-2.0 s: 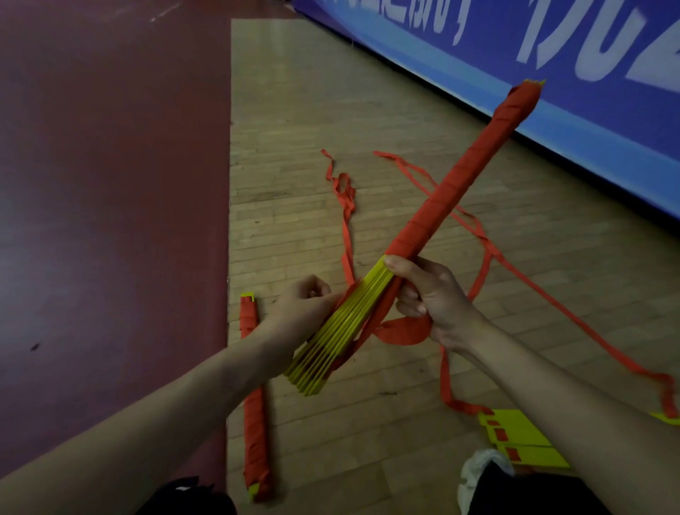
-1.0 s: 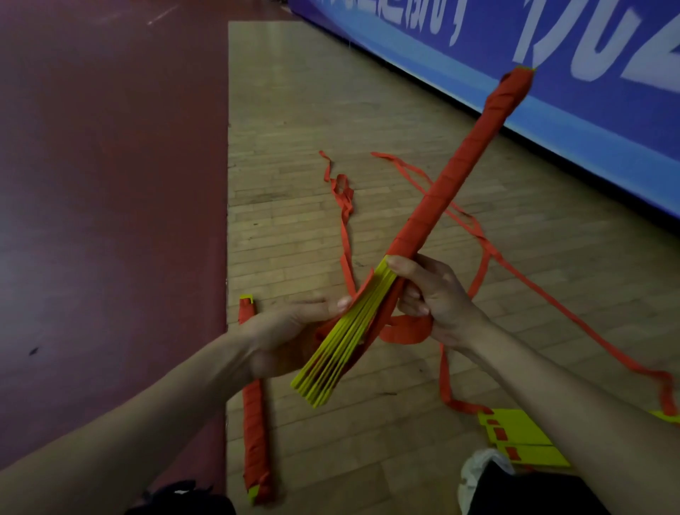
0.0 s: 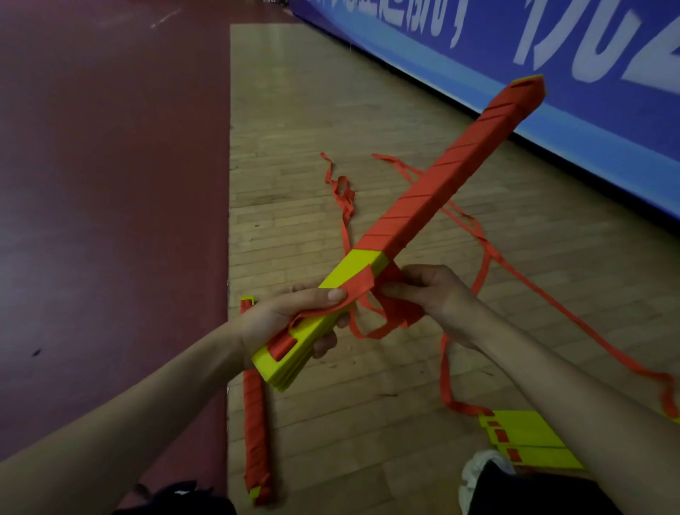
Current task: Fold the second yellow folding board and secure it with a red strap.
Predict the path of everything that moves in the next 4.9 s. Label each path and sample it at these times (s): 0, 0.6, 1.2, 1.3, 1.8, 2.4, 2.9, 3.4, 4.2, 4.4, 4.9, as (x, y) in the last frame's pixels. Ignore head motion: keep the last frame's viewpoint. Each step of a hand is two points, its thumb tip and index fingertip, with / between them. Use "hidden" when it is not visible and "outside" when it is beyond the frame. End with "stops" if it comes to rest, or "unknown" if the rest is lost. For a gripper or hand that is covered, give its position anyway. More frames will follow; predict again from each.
yellow folding board wrapped in red strap: (409, 218) (382, 215) (384, 231) (388, 228) (428, 237) (402, 201) (388, 196) (436, 200) (425, 197) (424, 202) (388, 187)
left hand: (351, 302)/(354, 301) (346, 282)/(345, 288) (348, 286)/(328, 286) (349, 287)/(330, 282) (365, 305)/(350, 274) (346, 315)/(346, 314) (341, 321)/(340, 301) (352, 304)/(333, 274) (356, 313)/(360, 308) (349, 309)/(352, 303) (348, 303)/(340, 286)
right hand: (380, 288)/(379, 287) (367, 279)/(374, 292) (345, 266)/(353, 292) (349, 258)/(354, 285) (357, 267)/(356, 284) (356, 266)/(354, 277) (365, 292)/(365, 295) (346, 261)/(358, 291) (372, 263)/(377, 275) (373, 289)/(370, 291) (357, 281)/(366, 283)

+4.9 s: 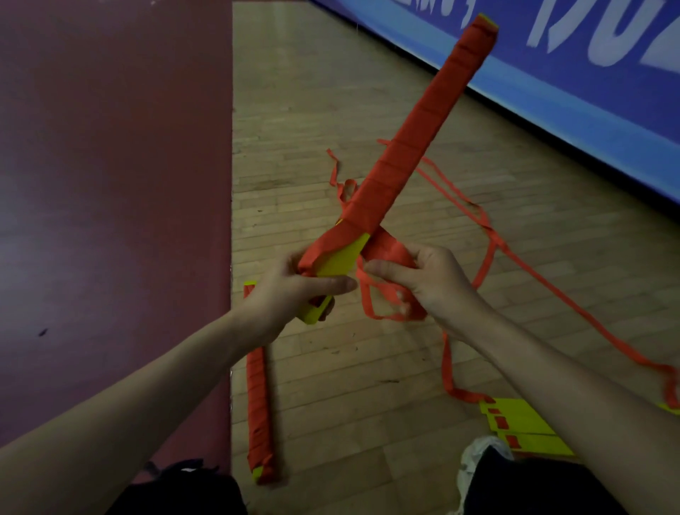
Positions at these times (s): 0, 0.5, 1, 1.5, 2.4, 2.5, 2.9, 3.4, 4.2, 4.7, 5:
yellow folding board wrapped in red strap: (398, 168) (416, 195) (479, 172) (447, 176) (422, 187) (421, 183) (465, 194) (442, 177) (444, 181) (415, 175) (406, 180)
left hand: (355, 287)/(347, 271) (357, 281)/(337, 259) (383, 286)/(351, 266) (360, 290)/(366, 295) (362, 288)/(352, 278) (365, 286)/(351, 278) (365, 293)/(348, 269) (356, 283)/(366, 291) (361, 275)/(369, 291) (356, 281)/(359, 275) (355, 280)/(350, 268)
right hand: (364, 265)/(373, 268) (359, 232)/(379, 277) (371, 246)/(381, 272) (375, 255)/(375, 274) (372, 275)/(367, 277) (376, 271)/(372, 277) (359, 245)/(366, 273) (364, 268)/(365, 275) (382, 287)/(369, 280) (376, 268)/(388, 283) (374, 262)/(387, 283)

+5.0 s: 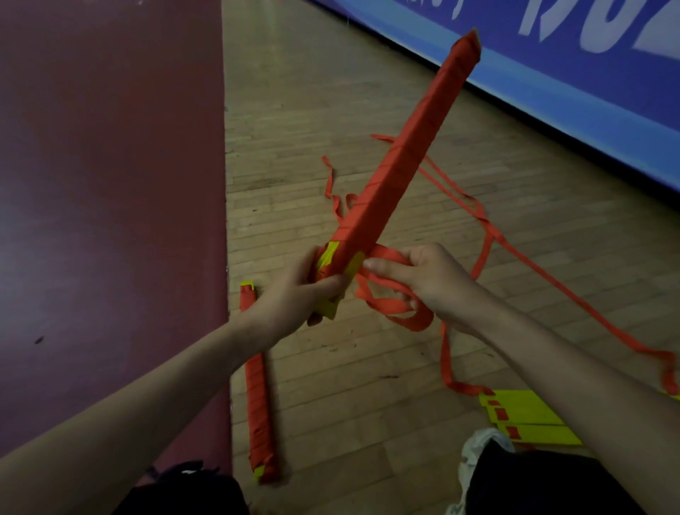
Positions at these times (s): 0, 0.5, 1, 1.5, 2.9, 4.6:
yellow folding board wrapped in red strap: (395, 175) (466, 169) (439, 146) (423, 166) (407, 186) (314, 322)
left hand: (346, 277)/(342, 266) (365, 285)/(343, 265) (350, 262)/(363, 274) (369, 280)/(370, 285) (359, 279)/(348, 277) (351, 300)/(359, 283)
right hand: (365, 259)/(379, 279) (355, 236)/(365, 264) (358, 239)/(363, 258) (366, 241)/(369, 263) (360, 239)/(385, 277) (365, 234)/(346, 298)

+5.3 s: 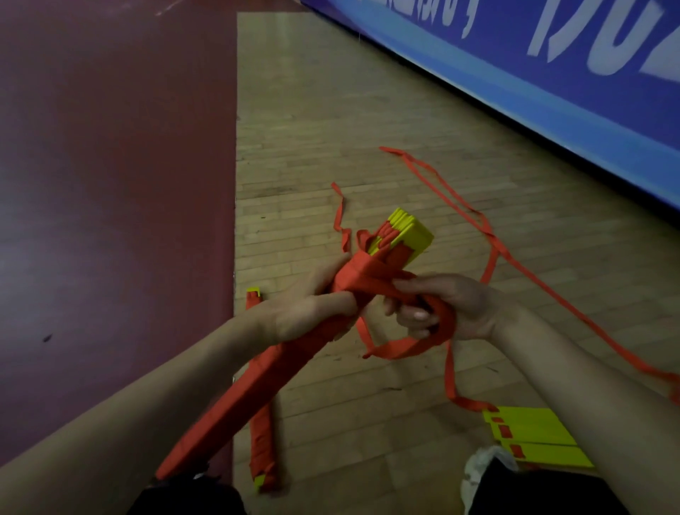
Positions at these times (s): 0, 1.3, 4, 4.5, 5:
yellow folding board wrapped in red strap: (300, 345) (384, 325) (461, 344) (459, 346) (464, 342)
left hand: (364, 307)/(369, 285) (324, 201)/(340, 212) (332, 281)/(341, 280) (343, 294)/(352, 297) (344, 293)/(344, 306)
right hand: (389, 289)/(387, 313) (349, 310)/(357, 264) unknown

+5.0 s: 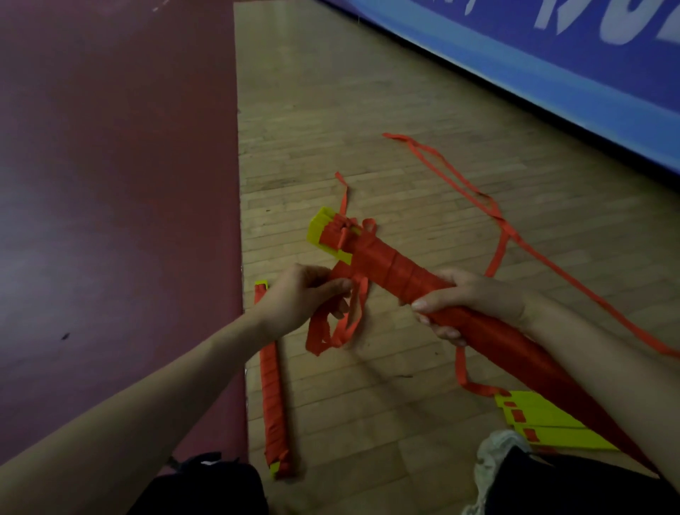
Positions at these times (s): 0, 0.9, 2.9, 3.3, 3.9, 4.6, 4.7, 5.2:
yellow folding board wrapped in red strap: (473, 327) (443, 308) (471, 313) (466, 315) (472, 311) (431, 314) (436, 320) (450, 317)
left hand: (349, 282)/(349, 295) (359, 290)/(364, 297) (344, 290)/(348, 301) (347, 299)/(348, 298) (360, 294)/(365, 295) (342, 257)/(349, 276) (343, 257)/(353, 280) (341, 263)/(348, 265)
right hand: (413, 315)/(407, 318) (397, 316)/(400, 296) unknown

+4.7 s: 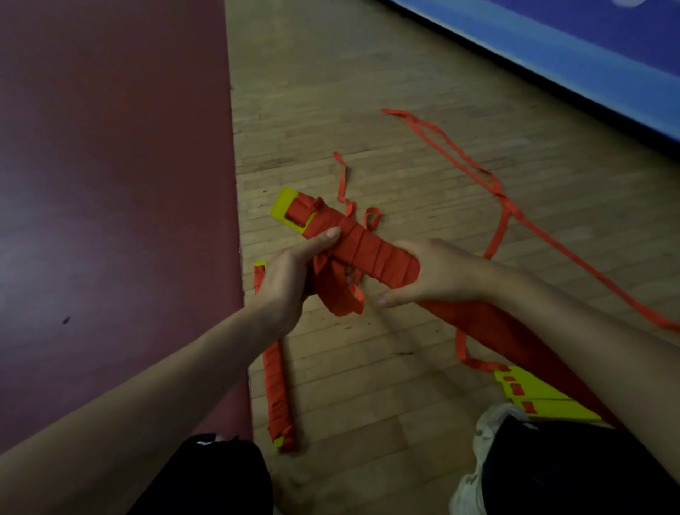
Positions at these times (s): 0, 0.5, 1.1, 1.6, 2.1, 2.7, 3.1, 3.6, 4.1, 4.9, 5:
yellow folding board wrapped in red strap: (438, 294) (452, 290) (463, 294) (466, 295) (447, 286) (436, 299) (443, 290) (459, 294) (467, 301) (471, 285) (469, 291)
left hand: (341, 232)/(352, 255) (339, 237)/(347, 239) (354, 265)/(336, 260) (341, 242)/(354, 267) (369, 276)/(373, 278) (352, 245)/(358, 260) (366, 257)/(375, 264) (353, 258)/(368, 262) (372, 286)/(373, 288) (377, 247)/(386, 269) (359, 231)/(382, 270)
right hand: (370, 298)/(375, 264) (397, 272)/(412, 296) (404, 267)/(418, 295) (397, 264)/(410, 281) (388, 281)/(409, 281) (380, 286)/(381, 248) (400, 308)/(373, 219) (403, 295)/(382, 212) (410, 297)/(385, 235) (390, 276)/(382, 229) (387, 281)/(375, 234)

